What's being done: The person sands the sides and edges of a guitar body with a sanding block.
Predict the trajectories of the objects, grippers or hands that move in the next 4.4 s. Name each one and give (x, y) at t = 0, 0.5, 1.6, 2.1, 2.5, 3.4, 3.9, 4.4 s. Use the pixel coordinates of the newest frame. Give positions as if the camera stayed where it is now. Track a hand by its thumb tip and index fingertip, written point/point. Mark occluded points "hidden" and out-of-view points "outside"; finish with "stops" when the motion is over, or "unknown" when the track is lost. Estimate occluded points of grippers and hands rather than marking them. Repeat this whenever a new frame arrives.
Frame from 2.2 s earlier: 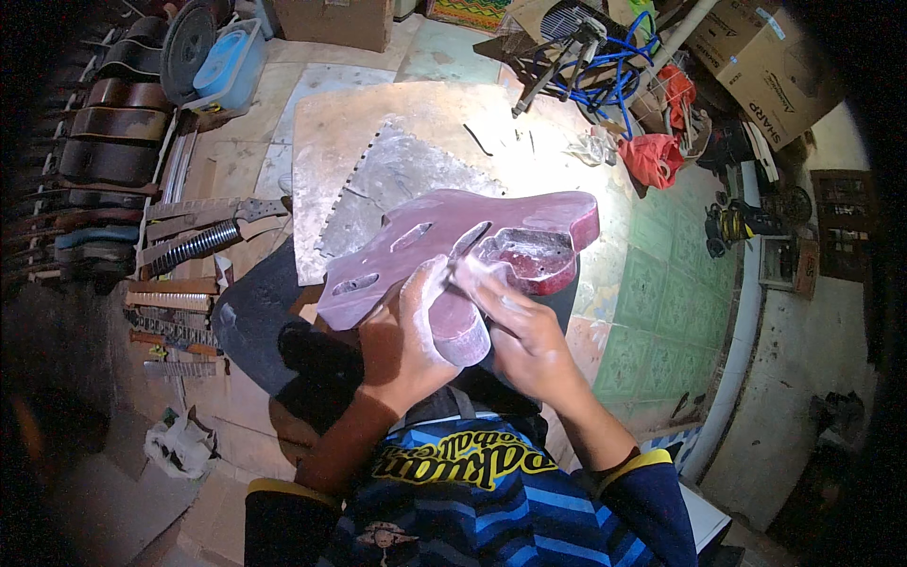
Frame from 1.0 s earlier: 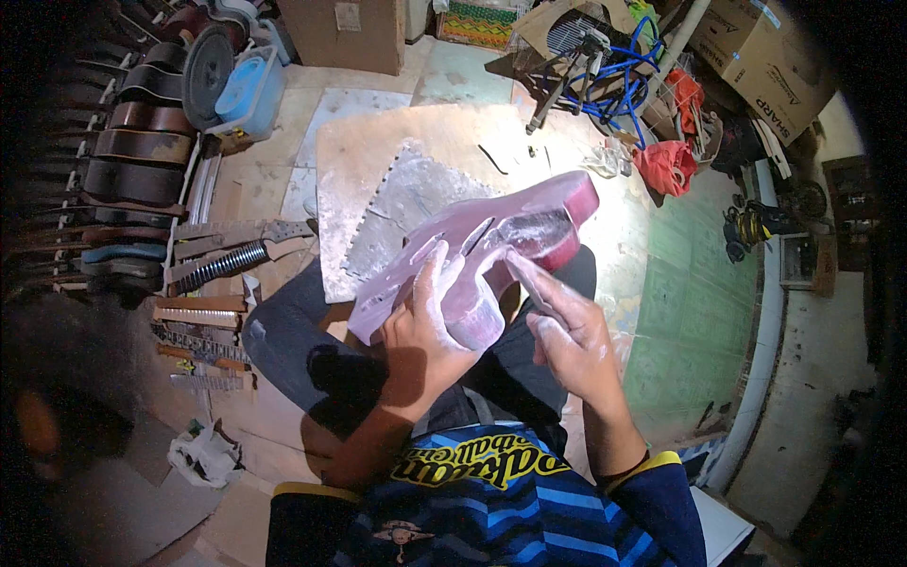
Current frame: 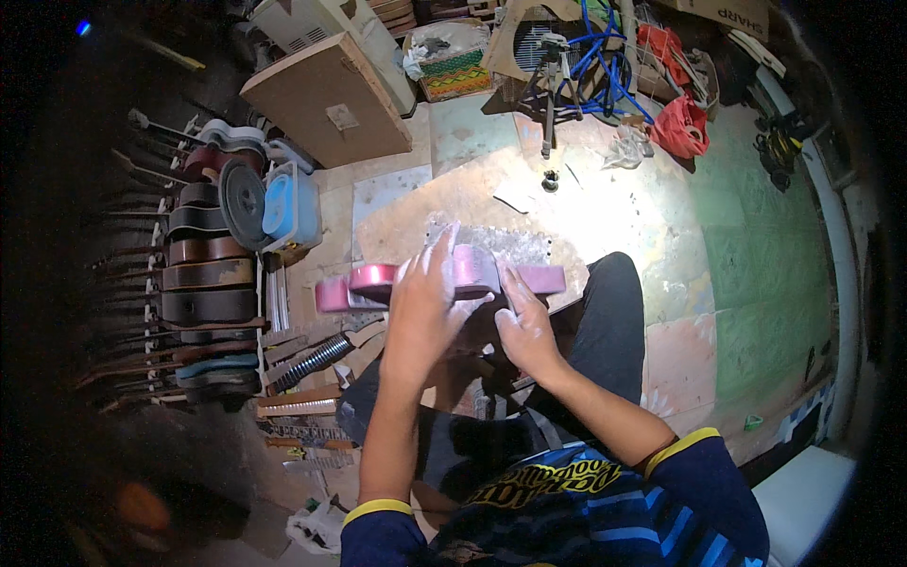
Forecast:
purple-red guitar body: (453, 288) (461, 285) (447, 285) (462, 277) (458, 303) (468, 312) (491, 325) (509, 332)
small white sanding block: (503, 266) (469, 249) (452, 221) (457, 269) (443, 299) (490, 307) (545, 287) (585, 281)
left hand: (478, 301)/(451, 224) (451, 281)/(424, 227) (423, 274)/(418, 248) (427, 299)/(411, 276) (438, 326)/(412, 292) (465, 333)/(413, 257) (530, 352)/(500, 268) (541, 365)/(533, 281)
right hand: (507, 307)/(502, 260) (479, 300)/(460, 247) (490, 273)/(446, 237) (479, 316)/(436, 272) (474, 350)/(431, 287) (528, 355)/(487, 300) (579, 333)/(548, 283) (594, 338)/(583, 307)

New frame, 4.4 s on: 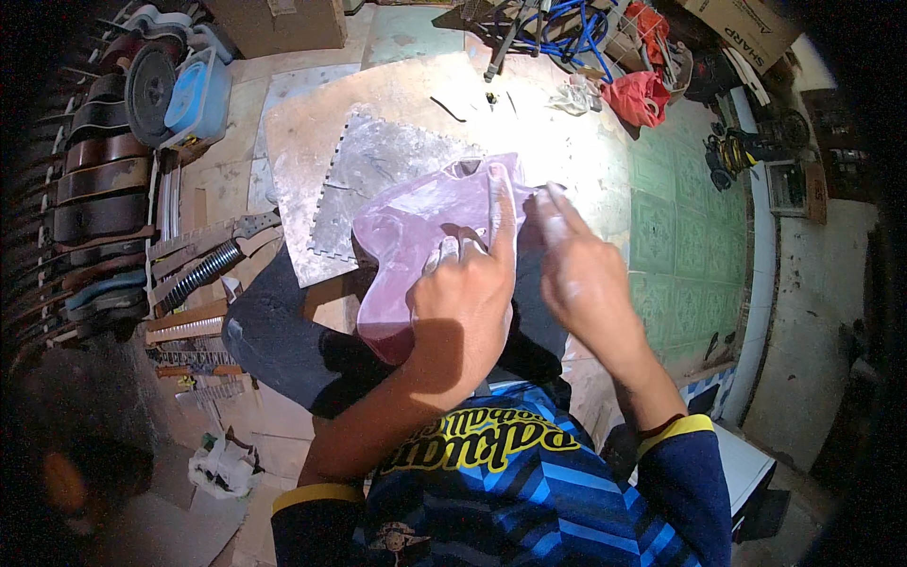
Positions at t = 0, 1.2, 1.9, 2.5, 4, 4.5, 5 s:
purple-red guitar body: (446, 241) (455, 242) (459, 246) (457, 245) (440, 210) (426, 197) (426, 199)
small white sanding block: (546, 198) (517, 232) (516, 214) (499, 239) (444, 178) (448, 181) (446, 172)
left hand: (478, 286)/(491, 183) (475, 292)/(462, 180) (480, 292)/(466, 180) (471, 298)/(455, 189) (401, 208)/(383, 94) (406, 192)/(382, 80) (407, 187)/(394, 78)
right hand: (545, 265)/(539, 226) (527, 298)/(510, 228) (528, 292)/(505, 228) (508, 294)/(478, 239) (466, 244)/(435, 173) (461, 242)/(435, 172) (464, 236)/(443, 167)

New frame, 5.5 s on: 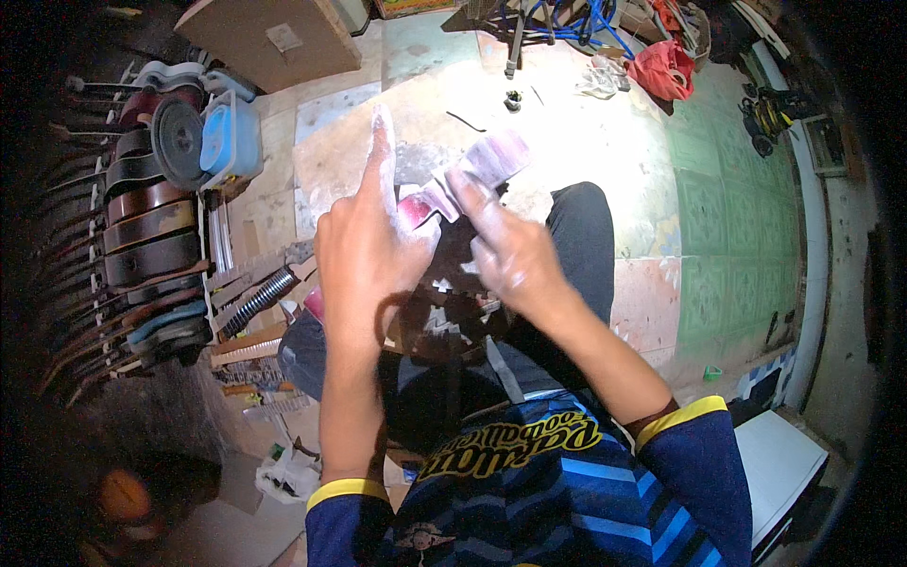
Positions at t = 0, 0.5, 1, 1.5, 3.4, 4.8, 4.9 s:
purple-red guitar body: (439, 234) (435, 229) (433, 231) (450, 234) (396, 187) (377, 223) (388, 217)
small white sanding block: (465, 181) (440, 188) (427, 197) (455, 184) (487, 234) (422, 186) (406, 186)
left hand: (415, 222)/(370, 118) (416, 226)/(370, 124) (426, 214)/(379, 116) (447, 213)/(410, 108) (334, 200)/(294, 190) (347, 273)/(304, 247) (365, 269)/(323, 233)
right hand: (489, 249)/(458, 180) (476, 250)/(443, 185) (482, 242)/(450, 172) (493, 232)/(466, 176) (506, 269)/(485, 233) (433, 224)/(410, 179) (425, 228)/(398, 182)

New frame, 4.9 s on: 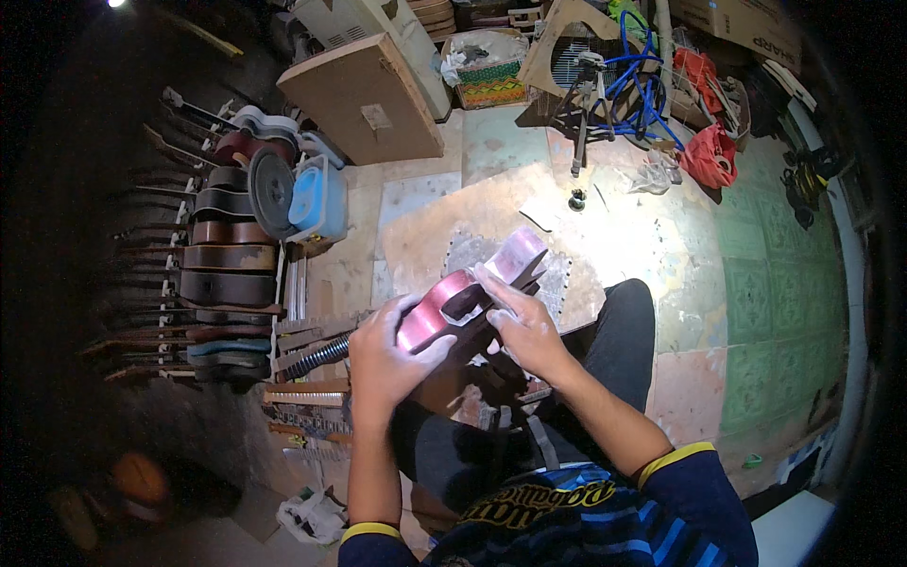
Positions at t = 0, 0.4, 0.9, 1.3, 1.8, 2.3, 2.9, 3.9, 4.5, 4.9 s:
purple-red guitar body: (468, 301) (474, 314) (472, 316) (479, 330) (481, 327) (482, 325) (485, 326) (490, 319) (499, 333) (494, 349)
small white sanding block: (483, 276) (485, 283) (487, 276) (483, 317) (490, 306) (496, 304) (494, 289) (494, 292) (516, 345) (531, 336)
left hand: (444, 339)/(413, 305) (454, 365)/(426, 325) (461, 362)/(429, 327) (461, 366)/(423, 334) (473, 364)/(431, 329) (464, 361)/(429, 330) (474, 366)/(433, 338) (476, 371)/(438, 341) (503, 407)/(472, 380) (512, 412)/(486, 387)
right hand: (495, 313)/(478, 273) (496, 337)/(481, 284) (485, 341)/(467, 290) (480, 372)/(457, 320) (495, 352)/(471, 301) (511, 338)/(489, 280) (508, 349)/(485, 292) (515, 337)/(489, 288) (551, 380)/(508, 356) (557, 379)/(512, 359)

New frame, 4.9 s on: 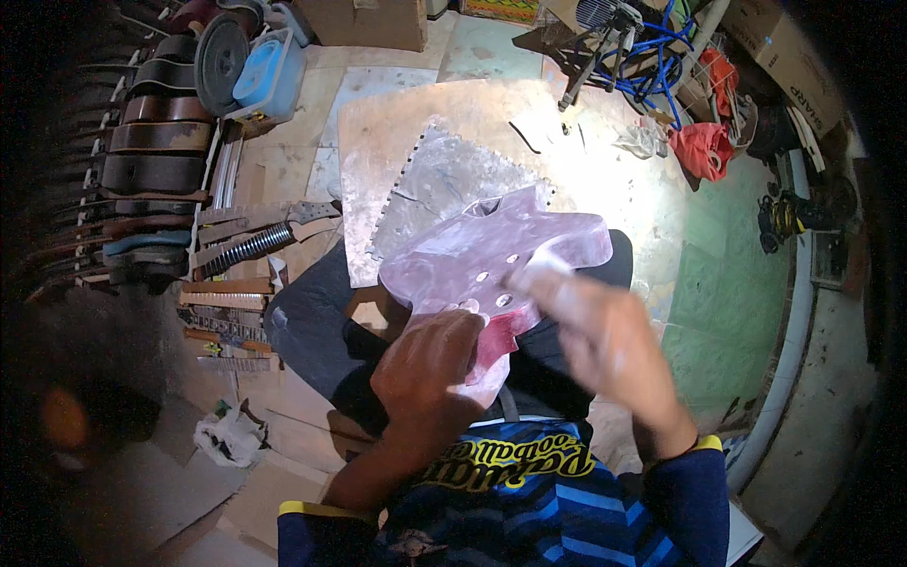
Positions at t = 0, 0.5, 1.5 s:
small white sanding block: (544, 268) (548, 264) (538, 246)
right hand: (564, 327)/(517, 293) (578, 330)/(527, 274) (555, 314)/(519, 258)

